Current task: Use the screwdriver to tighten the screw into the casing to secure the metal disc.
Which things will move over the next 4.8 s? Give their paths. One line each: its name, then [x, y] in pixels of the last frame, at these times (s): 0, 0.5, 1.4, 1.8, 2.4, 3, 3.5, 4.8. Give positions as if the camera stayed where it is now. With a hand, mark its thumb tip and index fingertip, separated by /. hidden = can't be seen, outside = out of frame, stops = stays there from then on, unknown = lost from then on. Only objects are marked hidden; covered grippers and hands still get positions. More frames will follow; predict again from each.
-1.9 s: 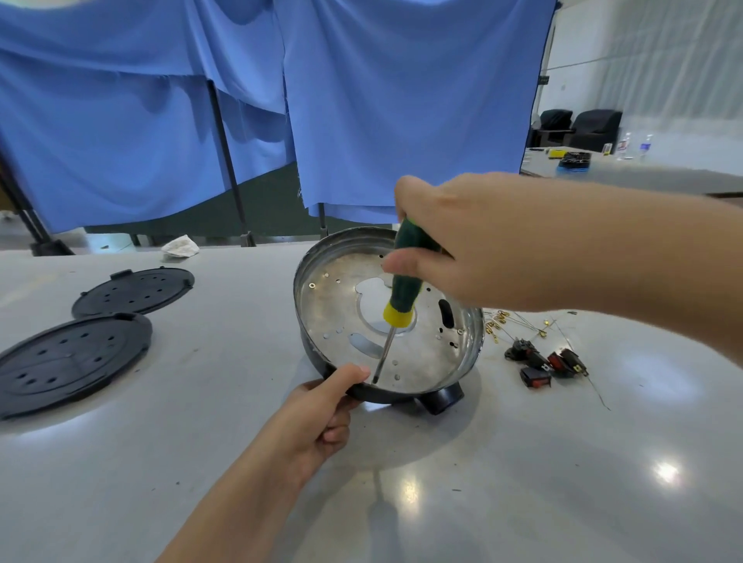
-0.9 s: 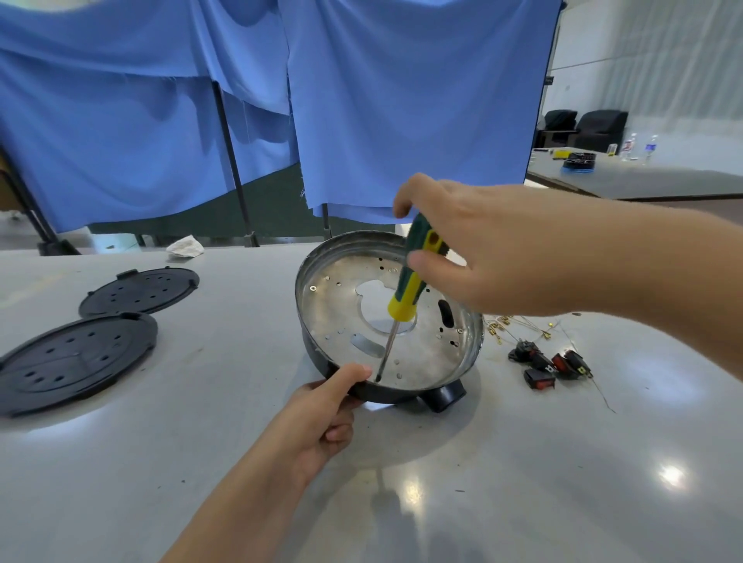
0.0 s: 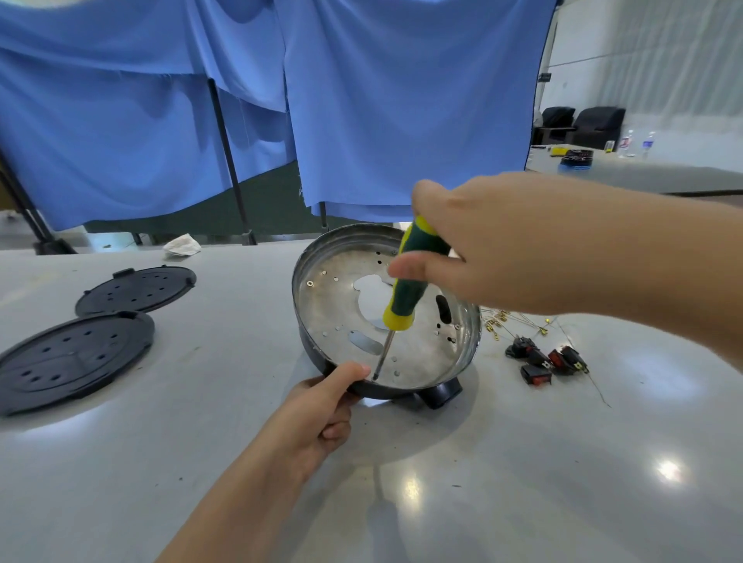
right hand: [381, 260]/[449, 245] [389, 273]/[472, 250] [405, 266]/[423, 242] [410, 255]/[427, 245] [396, 244]/[476, 243] [397, 259]/[416, 238] [378, 261]/[422, 238] [392, 268]/[424, 237]

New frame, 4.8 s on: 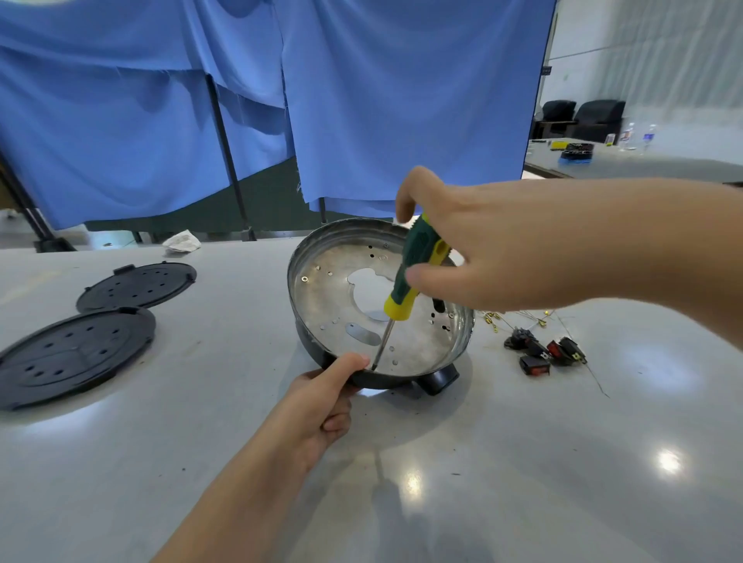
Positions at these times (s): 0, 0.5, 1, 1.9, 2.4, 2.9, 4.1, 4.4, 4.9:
green and yellow screwdriver: [402, 298] [413, 305] [402, 303] [407, 306] [402, 307] [404, 298] [395, 292] [417, 298] [407, 306]
right hand: [389, 257]/[421, 226] [388, 258]/[465, 249] [385, 267]/[427, 231] [388, 263]/[467, 250] [384, 275]/[452, 250] [401, 249]/[434, 231] [393, 242]/[392, 236] [393, 230]/[474, 241] [387, 256]/[462, 243]

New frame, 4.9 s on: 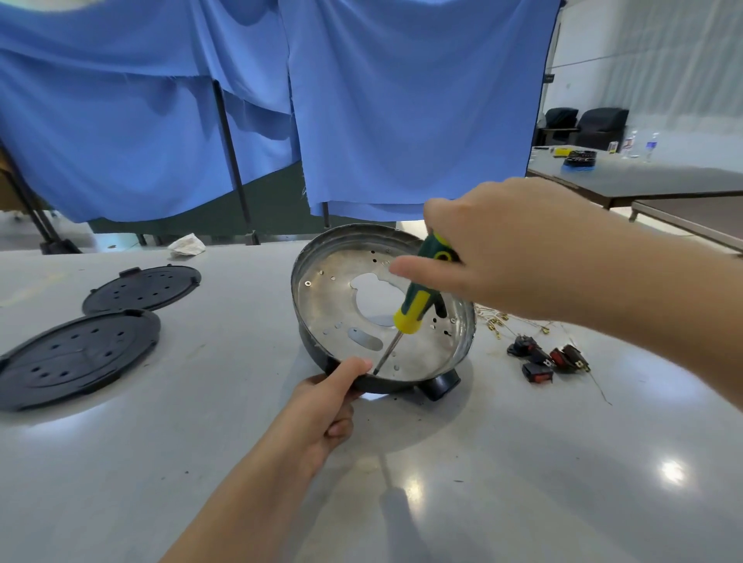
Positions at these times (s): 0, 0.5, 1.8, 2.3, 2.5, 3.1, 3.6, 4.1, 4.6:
round black casing with metal disc: [383, 311] [381, 320] [416, 341] [407, 341] [408, 341] [410, 339] [415, 330] [417, 333] [409, 340]
green and yellow screwdriver: [412, 312] [459, 287] [606, 348] [602, 354] [567, 331] [588, 344] [610, 358] stops
small black switch with red rocker: [575, 358] [575, 358] [575, 358] [575, 358] [581, 360] [579, 325] hidden hidden hidden
left hand: [368, 365]/[357, 379] [364, 359]/[354, 375] [341, 340]/[356, 376] [339, 338]/[352, 373] [337, 338]/[353, 372] [340, 340]/[352, 373] [340, 339]/[353, 361] [337, 324]/[354, 360] [351, 359]/[357, 359]
right hand: [393, 263]/[467, 251] [465, 215]/[504, 239] [604, 352]/[605, 343] [594, 364]/[578, 328] [581, 375]/[555, 333] [576, 325]/[548, 314] [488, 325]/[497, 333] [501, 332]/[504, 342] [504, 324]/[505, 351]

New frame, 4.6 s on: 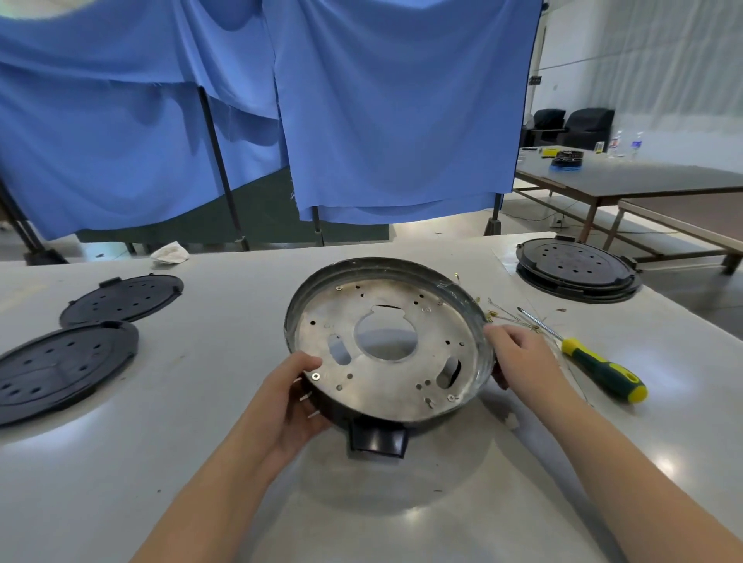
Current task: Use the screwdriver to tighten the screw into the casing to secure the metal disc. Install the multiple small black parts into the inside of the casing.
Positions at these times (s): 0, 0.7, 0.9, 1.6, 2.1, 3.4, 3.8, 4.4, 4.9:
round black casing with metal disc: [389, 346] [377, 347] [379, 334] [371, 294] [400, 292] [400, 356] [394, 318] [385, 335] [362, 328]
left hand: [328, 368]/[335, 368] [310, 363]/[328, 350] [317, 357]/[326, 343] [383, 365]/[371, 282] [318, 289]/[271, 273] [352, 272]/[323, 262] [363, 323]/[319, 278] [402, 391]/[380, 389] [383, 377]/[366, 376]
right hand: [485, 328]/[486, 354] [519, 329]/[512, 317] [491, 288]/[471, 295] [424, 260]/[391, 271] [498, 275]/[459, 272] [460, 329]/[475, 337] [448, 324]/[469, 335] [433, 339]/[437, 348] [494, 348]/[473, 340]

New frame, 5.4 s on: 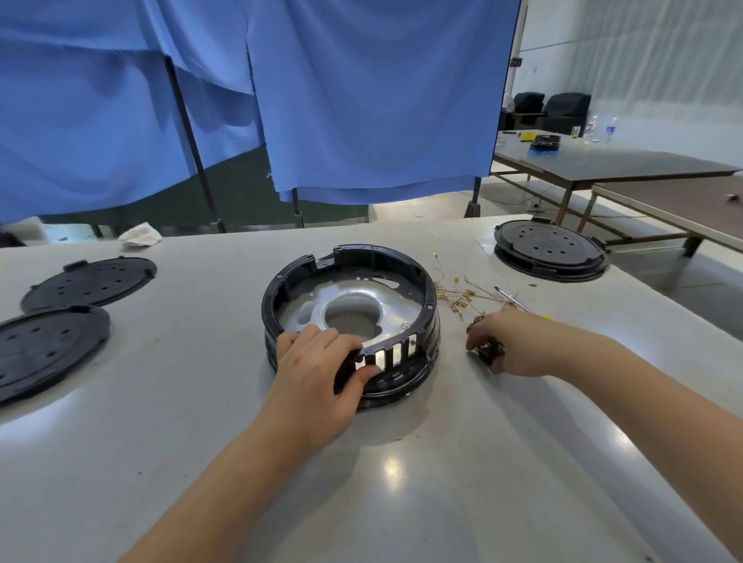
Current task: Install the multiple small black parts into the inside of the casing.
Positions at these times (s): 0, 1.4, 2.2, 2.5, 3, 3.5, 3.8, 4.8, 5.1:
round black casing with metal disc: [351, 324] [354, 350] stops
small black switch with red rocker: [489, 352] [370, 381] [363, 384] [361, 380] [364, 384] [363, 344] [358, 341] [364, 389] [361, 394]
left hand: [373, 364]/[357, 362] [358, 393]/[377, 378] [373, 389]/[377, 368] [375, 389]/[375, 365] [378, 388]/[378, 367] [357, 364]/[357, 328] [360, 349]/[366, 337] [334, 370]/[358, 363] [344, 371]/[362, 364]
right hand: [490, 363]/[465, 347] [377, 392]/[348, 360] [366, 410]/[360, 376] [366, 405]/[369, 372] [370, 403]/[373, 378] [366, 349]/[378, 343] [361, 346]/[367, 339] [372, 406]/[370, 377] [367, 405]/[368, 381]

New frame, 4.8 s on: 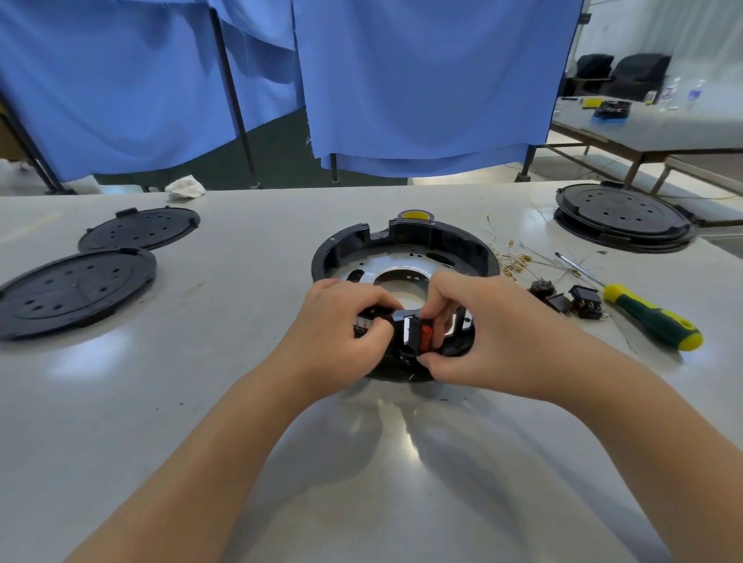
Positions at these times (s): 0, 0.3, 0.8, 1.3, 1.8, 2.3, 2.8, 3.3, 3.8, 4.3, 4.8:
small black switch with red rocker: [418, 335] [413, 342] [412, 344] [413, 342] [412, 334] [412, 336] [412, 333] [412, 333] [408, 330] [406, 326] [399, 325]
small black switch with red rocker: [586, 302] [586, 302] [586, 302] [586, 302] [586, 302] [586, 302] [586, 302] [586, 302] [586, 302] [568, 274] [550, 248]
left hand: [380, 318]/[405, 315] [392, 320]/[410, 316] [398, 323]/[409, 314] [407, 341]/[411, 318] [409, 337]/[413, 314] [411, 335]/[408, 306] [410, 331]/[399, 318] [408, 318]/[407, 315] [402, 316]/[404, 317] [424, 327]/[417, 316] [416, 323]/[418, 310]
right hand: [421, 358]/[422, 326] [414, 358]/[419, 331] [414, 347]/[418, 340] [418, 348]/[422, 339] [417, 340]/[417, 330] [420, 322]/[410, 311] [416, 316]/[416, 318] [413, 314]/[413, 319] [409, 314]/[409, 316] [556, 291]/[565, 279] [518, 247]/[522, 236]

